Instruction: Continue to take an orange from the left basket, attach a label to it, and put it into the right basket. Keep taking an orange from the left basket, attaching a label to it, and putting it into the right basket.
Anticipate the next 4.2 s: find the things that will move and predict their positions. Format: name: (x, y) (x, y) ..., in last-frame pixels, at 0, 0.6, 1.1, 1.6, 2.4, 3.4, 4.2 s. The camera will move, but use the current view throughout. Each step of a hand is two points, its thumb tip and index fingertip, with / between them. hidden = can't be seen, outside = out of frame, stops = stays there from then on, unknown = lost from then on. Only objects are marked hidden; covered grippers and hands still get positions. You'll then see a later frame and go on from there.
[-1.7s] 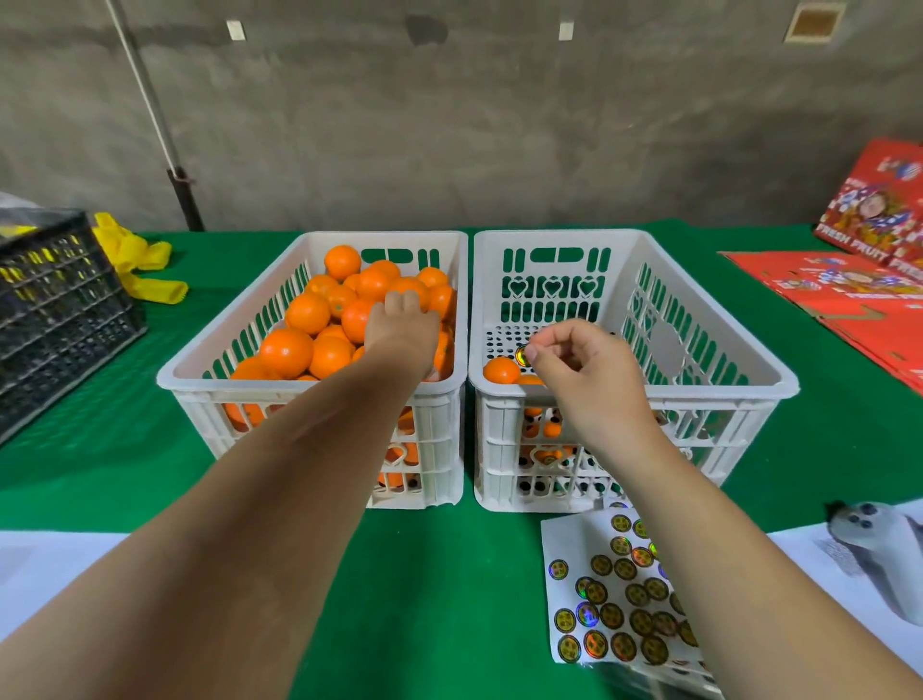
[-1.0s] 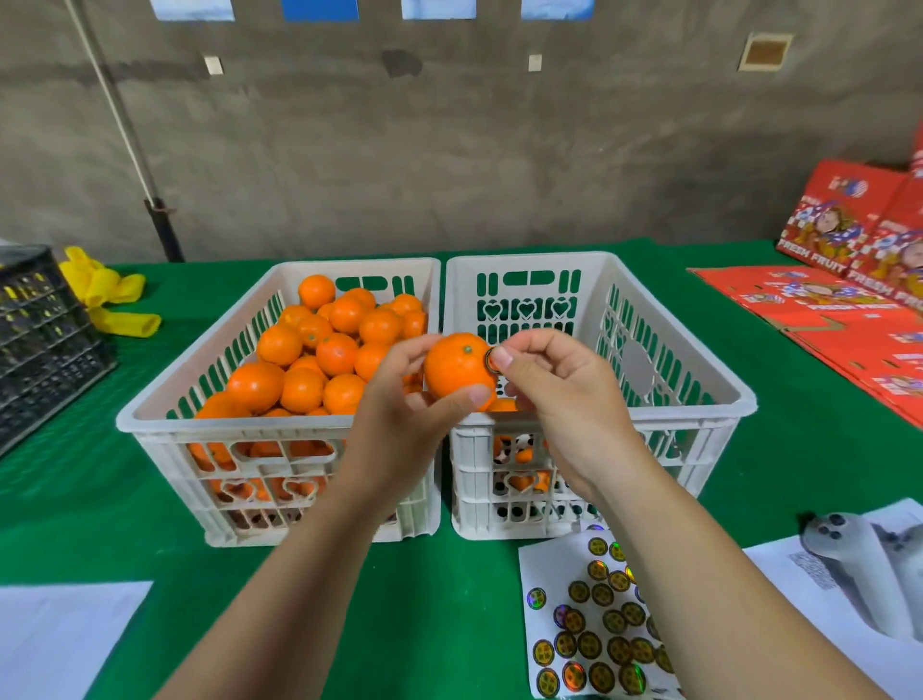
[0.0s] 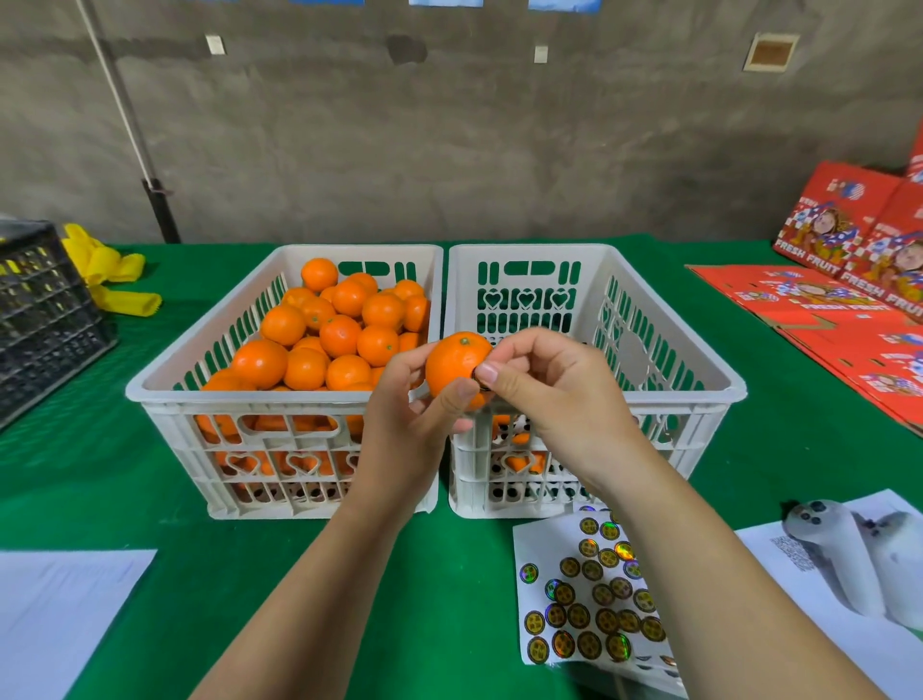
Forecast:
orange: (459, 367) (487, 353) (507, 367) (527, 380) stops
orange: hidden hidden hidden hidden (504, 545) (496, 550) (502, 524)
round shiny sticker: (482, 375) (501, 363) hidden hidden hidden hidden hidden
white sticker sheet: (588, 589) (588, 589) (588, 589) (588, 589) (583, 595) (561, 582) (570, 596)
left hand: (476, 371)/(451, 346) (492, 366)/(484, 327) (397, 392)/(387, 386) (395, 387)/(383, 372) (533, 570)/(503, 514) (508, 554)/(507, 543) (498, 517)/(506, 510)
right hand: (482, 372)/(485, 372) (500, 352)/(492, 322) (544, 354)/(558, 327) (564, 542)/(562, 524) (522, 573)/(528, 554) (547, 549)/(550, 555) (527, 520)/(536, 536)

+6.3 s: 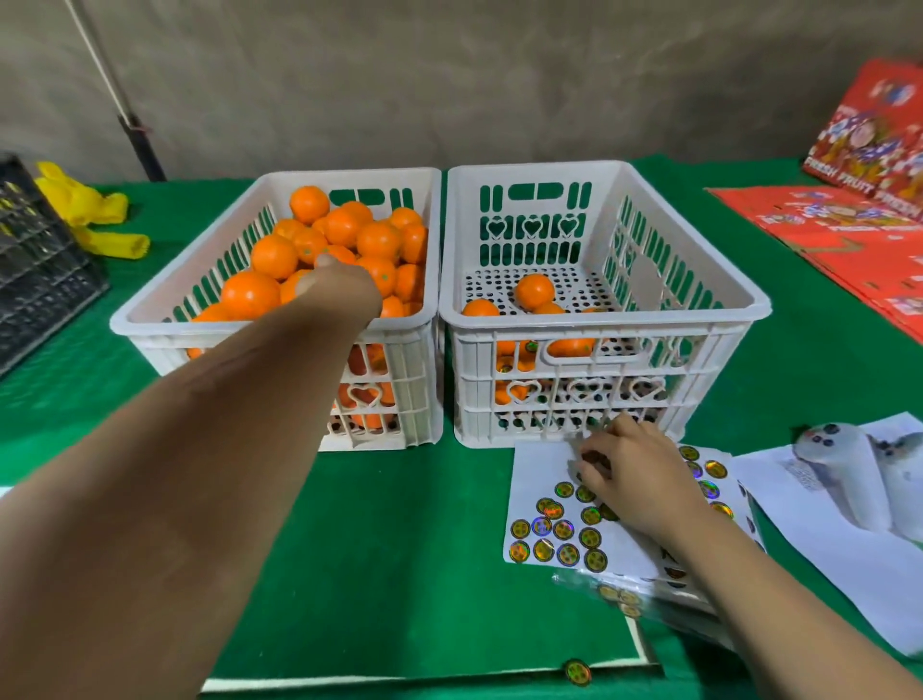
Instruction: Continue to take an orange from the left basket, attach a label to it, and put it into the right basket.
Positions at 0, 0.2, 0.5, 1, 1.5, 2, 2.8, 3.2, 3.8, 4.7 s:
orange: (378, 274) (390, 262) (453, 249) (540, 487) (540, 480) (543, 462) hidden hidden hidden hidden
orange: (378, 241) (378, 241) (378, 241) (378, 241) (378, 241) (378, 241) (378, 241) (422, 278) (496, 342) (545, 473)
white sticker sheet: (574, 512) (574, 512) (581, 516) (593, 512) (589, 512) (589, 512) (589, 512) (589, 512) (589, 512) (600, 514)
right hand: (575, 463)/(582, 454) (575, 471)/(580, 466) (579, 471)/(579, 443) (592, 462)/(573, 440) (545, 478)/(538, 444) (537, 468)/(529, 424) (522, 326)/(524, 288) (508, 327)/(515, 278) (538, 388)/(544, 324) (615, 489)/(600, 466)

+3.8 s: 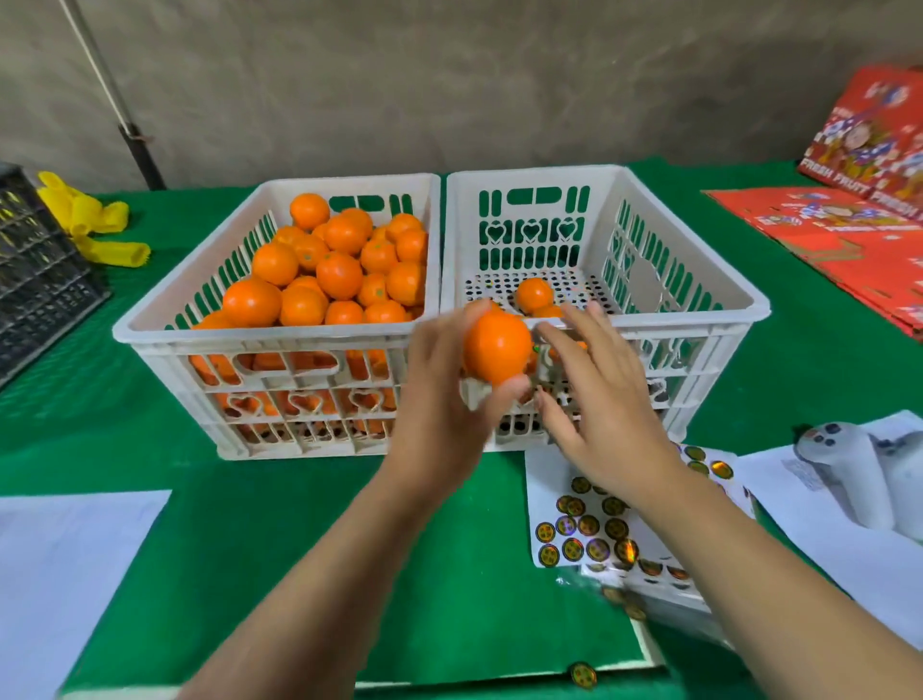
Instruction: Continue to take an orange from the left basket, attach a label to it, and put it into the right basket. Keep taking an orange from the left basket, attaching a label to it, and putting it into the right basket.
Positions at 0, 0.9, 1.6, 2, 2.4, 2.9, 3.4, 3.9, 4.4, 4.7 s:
orange: (498, 345) (548, 476) (550, 482) (542, 477) (537, 478) (522, 468) (515, 471) (551, 419) hidden hidden
round shiny sticker: hidden hidden (566, 478) (549, 478) (536, 475) (532, 475) (509, 465) (536, 427) hidden hidden
round shiny sticker: hidden hidden hidden hidden hidden hidden hidden (580, 470) (569, 442) (537, 422)
left hand: (522, 385)/(482, 312) (570, 498)/(540, 444) (571, 514)/(548, 445) (553, 511)/(544, 445) (530, 472)/(534, 444) (525, 467)/(520, 445) (508, 456)/(505, 439) (575, 417)/(567, 372) (582, 281)/(560, 224) (385, 287)/(391, 277)
right hand: (540, 391)/(545, 327) (618, 491)/(603, 468) (571, 470)/(563, 468) (550, 476)/(551, 460) (541, 472)/(546, 454) (551, 479)/(547, 465) (602, 463)/(593, 449) (588, 447)/(591, 430) (585, 421)/(582, 402) (552, 396)/(546, 379)

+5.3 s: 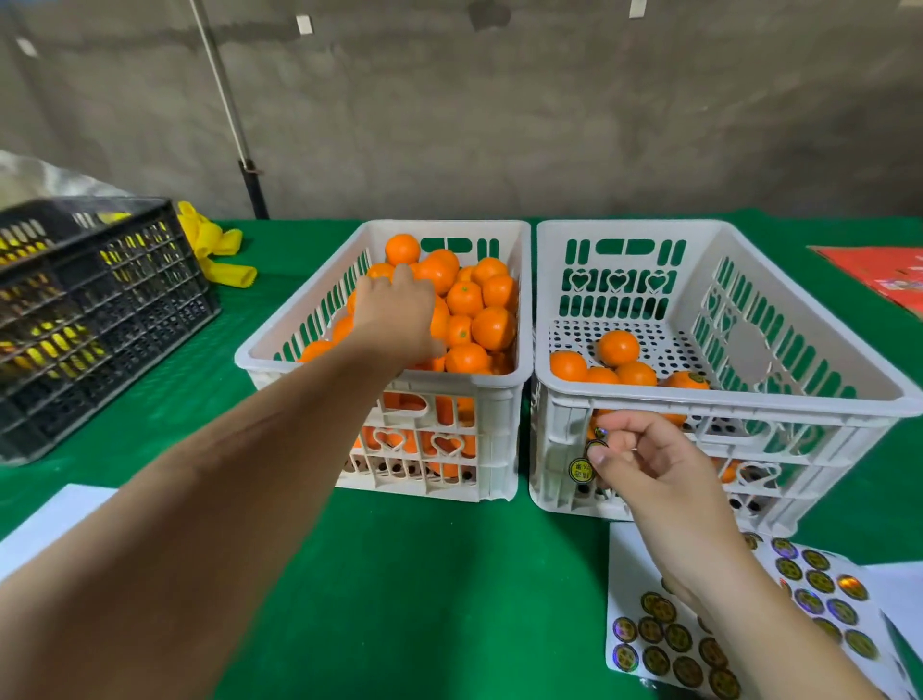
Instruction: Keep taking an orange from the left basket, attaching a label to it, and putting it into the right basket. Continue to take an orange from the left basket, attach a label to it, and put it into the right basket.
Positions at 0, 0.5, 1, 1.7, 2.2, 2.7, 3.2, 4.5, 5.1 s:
orange: (447, 389) (618, 479) (616, 510) (629, 520) (676, 417) (677, 353) stops
orange: (394, 345) (394, 345) (394, 345) (394, 345) (394, 345) (394, 345) (394, 345) (560, 437) (601, 469)
round shiny sticker: (598, 437) (651, 433) (699, 443) (653, 518) (684, 415) hidden hidden hidden hidden
round shiny sticker: (581, 469) hidden hidden hidden (563, 462) (589, 419) (600, 420) (591, 453) hidden
left hand: (434, 336)/(420, 298) (633, 506)/(602, 439) (650, 534)/(603, 477) (667, 554)/(608, 476) (573, 477)/(561, 443) (582, 464)/(574, 412) (570, 437)/(586, 400) (584, 482)/(553, 393) (611, 512)/(582, 410)
right hand: (593, 451)/(597, 429) (651, 439)/(656, 418) (690, 454)/(703, 436) (640, 520)/(619, 470) (695, 413)/(682, 382) (607, 461)/(604, 453) (600, 434)/(606, 438) (589, 450)/(601, 466) (587, 482)/(583, 401)

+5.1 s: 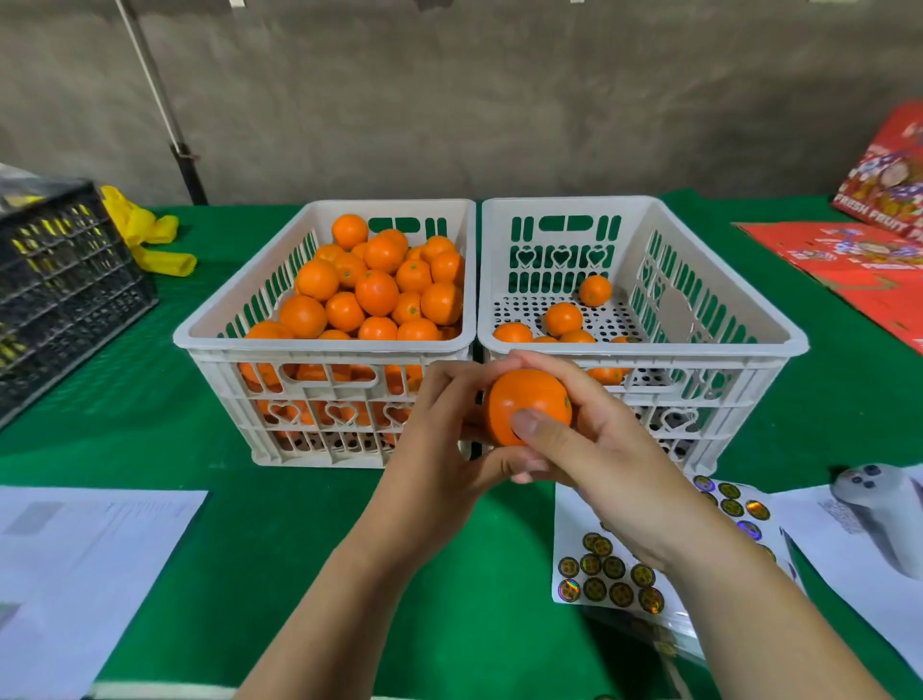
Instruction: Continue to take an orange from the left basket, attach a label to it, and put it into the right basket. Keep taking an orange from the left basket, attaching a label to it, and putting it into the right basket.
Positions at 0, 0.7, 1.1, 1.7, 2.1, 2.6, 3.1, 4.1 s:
orange: (528, 407) (582, 282) hidden hidden hidden hidden hidden hidden
orange: hidden hidden hidden hidden hidden (581, 525) (583, 529) (568, 450)
left hand: (540, 448)/(515, 361) (433, 309)/(431, 276) unknown
right hand: (514, 418)/(513, 350) (544, 292)/(602, 220) (589, 402)/(576, 392) (619, 468)/(610, 458) (615, 531)/(615, 498) (607, 534)/(603, 503) (620, 491)/(614, 467) (578, 445)/(571, 408)

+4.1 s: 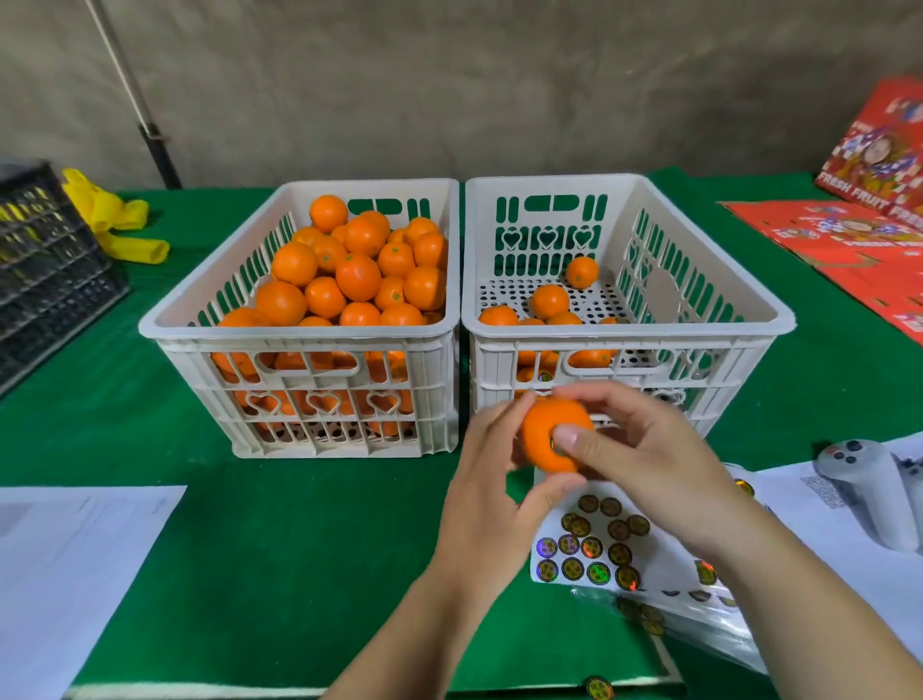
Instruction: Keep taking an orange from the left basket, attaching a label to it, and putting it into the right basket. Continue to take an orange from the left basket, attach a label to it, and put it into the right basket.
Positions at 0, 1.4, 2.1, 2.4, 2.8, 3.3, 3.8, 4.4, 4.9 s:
orange: (555, 433) (610, 282) stops
orange: hidden (437, 236) (583, 497) (575, 494) (567, 489) (570, 488) (561, 279) hidden hidden
left hand: (583, 475)/(538, 393) (468, 265)/(419, 200) (612, 536)/(578, 462) (603, 527)/(570, 457) (602, 524)/(567, 455) (607, 523)/(561, 453) (466, 313)/(469, 300) (421, 335)/(408, 313) (433, 217)/(396, 191)
right hand: (564, 429)/(558, 392) (570, 346)/(565, 311) (634, 492)/(631, 476) (614, 477)/(621, 480) (575, 490)/(590, 484) (565, 486)/(565, 454) (531, 285)/(562, 227) (514, 332)/(536, 283) (583, 344)/(574, 325)

